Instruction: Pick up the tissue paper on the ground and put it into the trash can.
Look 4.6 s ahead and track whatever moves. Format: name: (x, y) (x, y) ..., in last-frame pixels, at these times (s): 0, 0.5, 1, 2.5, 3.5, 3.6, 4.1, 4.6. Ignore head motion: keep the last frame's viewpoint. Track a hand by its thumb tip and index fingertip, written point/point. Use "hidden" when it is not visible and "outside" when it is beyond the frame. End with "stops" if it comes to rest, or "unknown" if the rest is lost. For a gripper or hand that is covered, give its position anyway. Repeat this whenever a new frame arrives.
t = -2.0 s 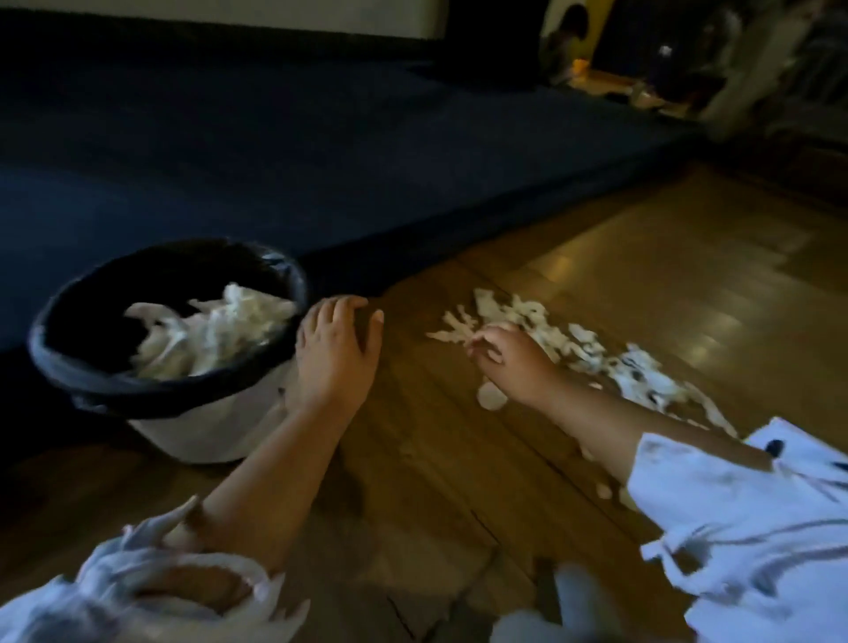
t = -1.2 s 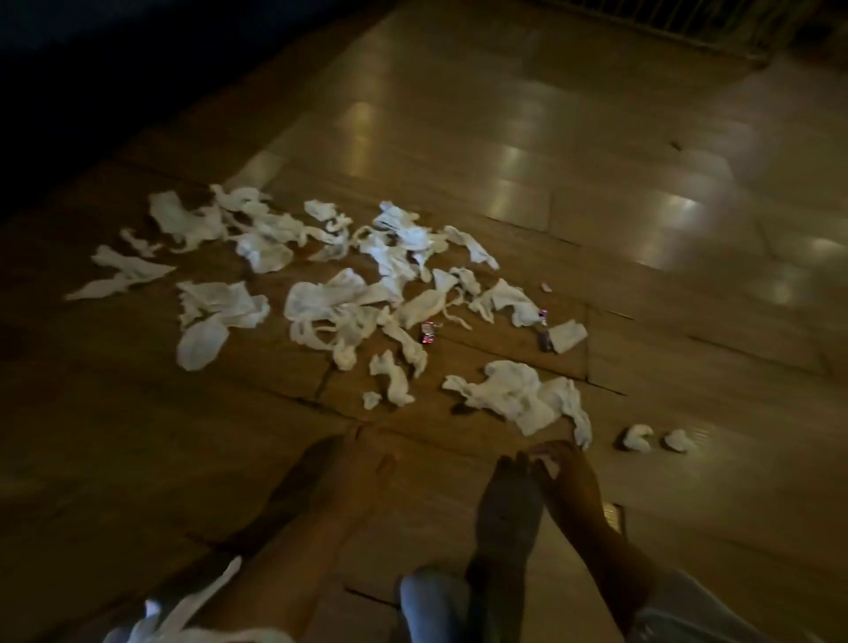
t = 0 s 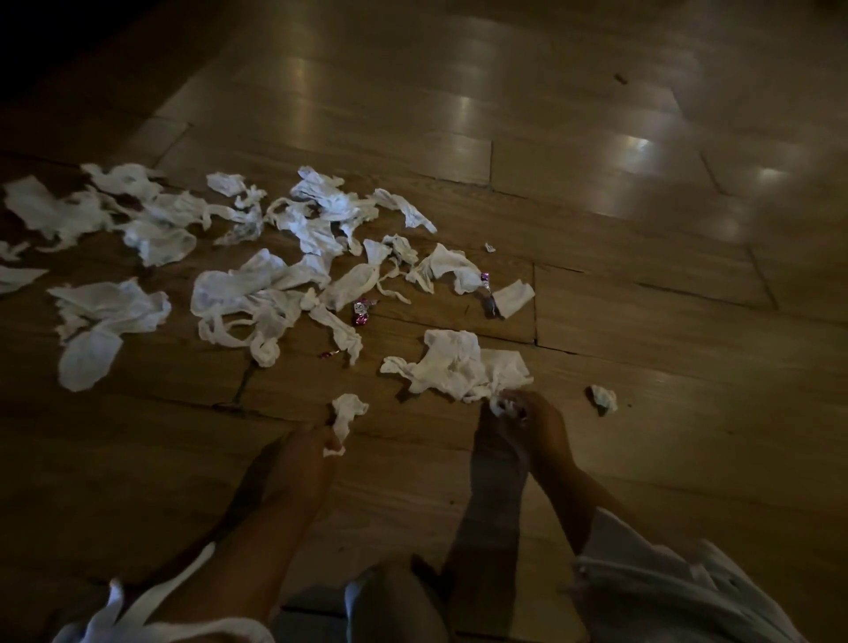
small twisted white tissue: (346, 415) (350, 404) (306, 401) outside hidden hidden hidden hidden
wide crumpled white tissue bunch: (457, 367) (457, 367) (446, 364) outside hidden hidden hidden hidden
small white tissue wad: (603, 398) (571, 395) hidden hidden hidden hidden hidden hidden
white tissue with rounded flap: (106, 325) (106, 325) (106, 325) (106, 325) (106, 325) (106, 325) (106, 325) (121, 309)
ragged white tissue bunch: (249, 305) (249, 305) (249, 305) (249, 305) (249, 305) (249, 305) (249, 305) (239, 286)
left hand: (336, 447)/(342, 439) (348, 428)/(353, 423) (313, 412)/(307, 385) outside unknown
right hand: (500, 416)/(499, 397) (573, 410)/(574, 403) (429, 373)/(433, 342) outside unknown

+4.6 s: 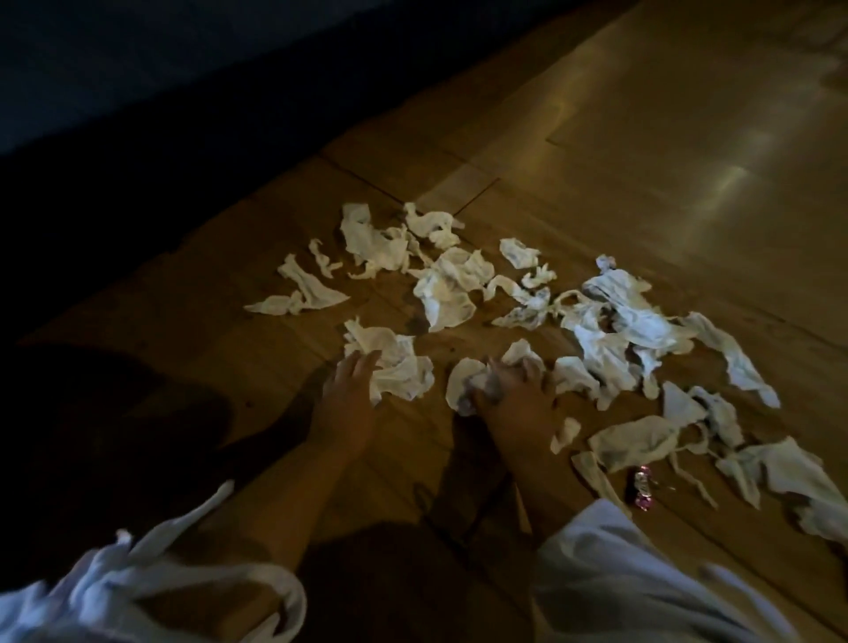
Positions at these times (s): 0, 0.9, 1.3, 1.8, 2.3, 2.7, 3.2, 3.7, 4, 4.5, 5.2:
white tissue with rounded flap: (390, 363) (475, 509) (524, 517) (564, 535) (584, 555) (480, 478) outside outside outside hidden hidden
ragged white tissue bunch: (497, 378) (614, 489) (728, 605) outside (747, 584) (592, 506) outside outside outside hidden hidden
folded white tissue piece: (633, 441) (649, 461) (672, 513) (720, 519) stops
left hand: (386, 389)/(373, 343) (468, 508)/(466, 484) (516, 525)/(496, 495) (560, 521)/(553, 496) (597, 538)/(570, 528) (495, 459)/(479, 438) outside outside outside outside (288, 378)/(296, 365)
right hand: (472, 389)/(487, 360) (581, 526)/(588, 475) (717, 576)/(705, 559) outside (661, 559)/(669, 523) (597, 471)/(580, 473) outside unknown

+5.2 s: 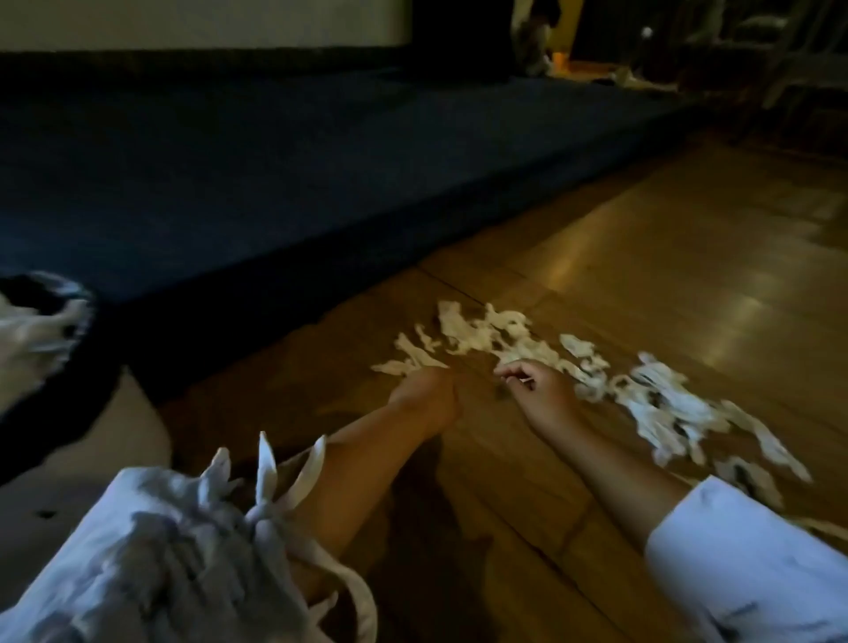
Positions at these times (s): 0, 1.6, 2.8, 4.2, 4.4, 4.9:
large crumpled white tissue clump: (666, 406) (666, 406) (659, 401) outside outside hidden
folded white tissue piece: (759, 524) (759, 524) (694, 498) outside outside hidden
left hand: (454, 393)/(450, 390) (689, 542)/(683, 545) (651, 499)/(647, 482) outside outside (270, 347)/(260, 324)
right hand: (506, 374)/(491, 372) (823, 528)/(807, 519) (652, 427)/(658, 398) outside outside (310, 297)/(291, 296)

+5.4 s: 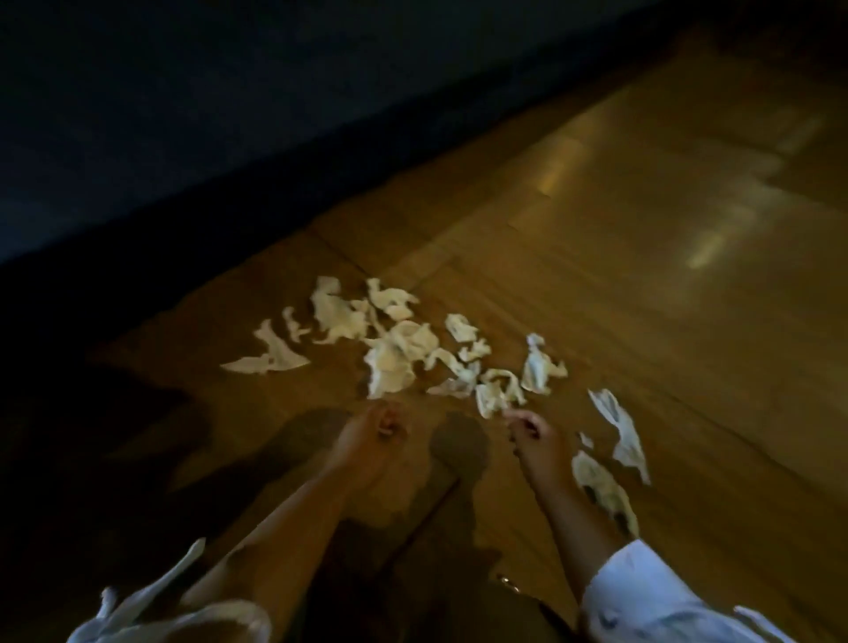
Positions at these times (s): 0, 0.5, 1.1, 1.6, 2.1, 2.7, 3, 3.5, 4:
crumpled white tissue: (390, 366) (390, 366) (390, 366) (391, 363) (388, 371) outside outside hidden hidden
bunch of white tissue strips: (621, 432) (621, 432) (593, 408) (481, 365) (441, 373) outside outside hidden hidden
left hand: (401, 430)/(406, 417) (527, 552)/(537, 551) (433, 398)/(437, 395) (392, 397)/(396, 384) (365, 376)/(370, 366) outside outside outside outside
right hand: (509, 421)/(497, 419) (575, 491)/(586, 460) (579, 409)/(585, 409) (448, 386)/(460, 355) (454, 383)/(452, 376) outside outside outside outside

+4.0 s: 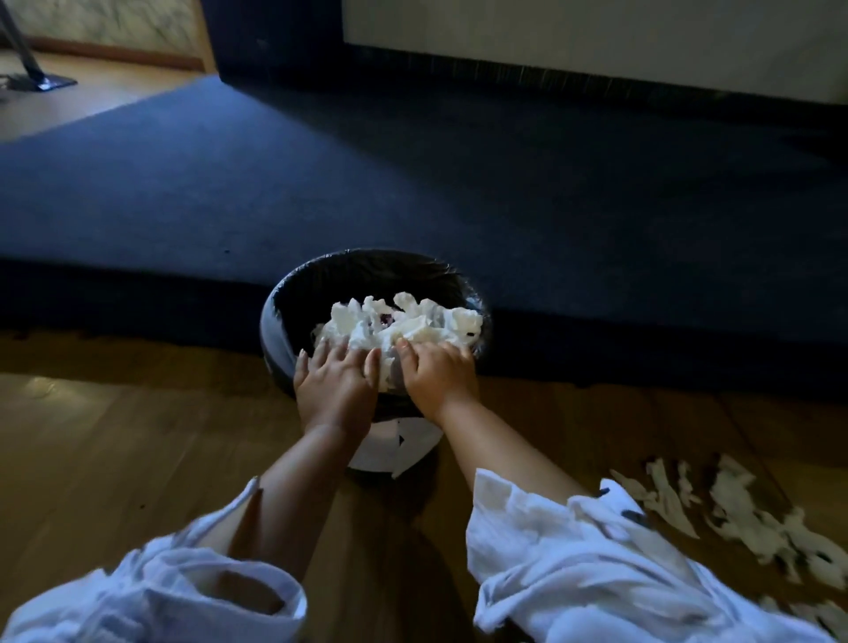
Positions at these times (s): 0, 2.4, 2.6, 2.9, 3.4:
left hand: (375, 347)/(368, 346) (717, 566)/(714, 556) (752, 570)/(746, 526) (744, 560)/(734, 535) (707, 535)/(700, 512)
right hand: (401, 339)/(405, 354) outside outside outside outside

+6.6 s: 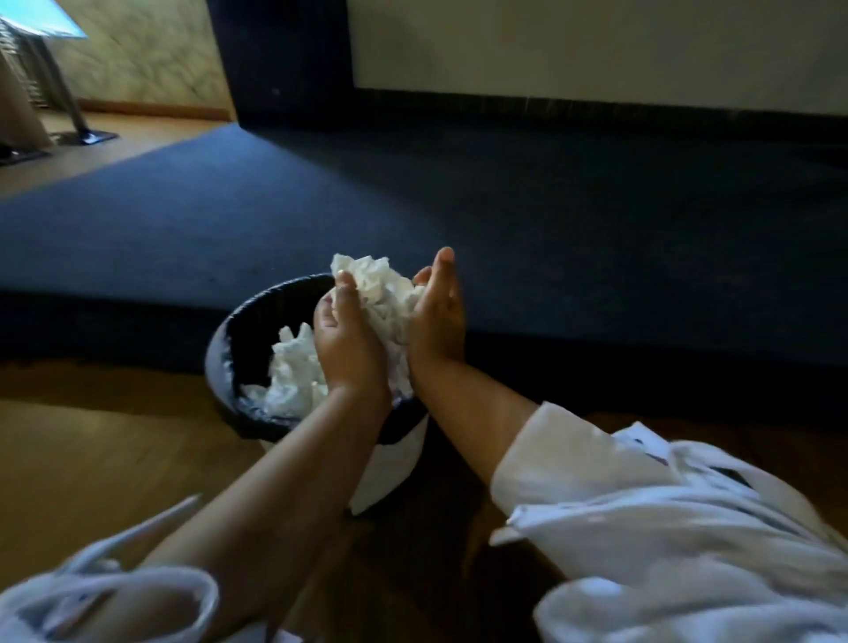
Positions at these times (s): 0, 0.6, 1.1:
bunch of torn white tissues: (380, 302) (362, 363) (360, 357)
left hand: (341, 272)/(363, 283) (352, 347)/(346, 328) (356, 353)/(335, 341)
right hand: (440, 251)/(407, 287) (382, 350)/(382, 336) (385, 351)/(388, 350)

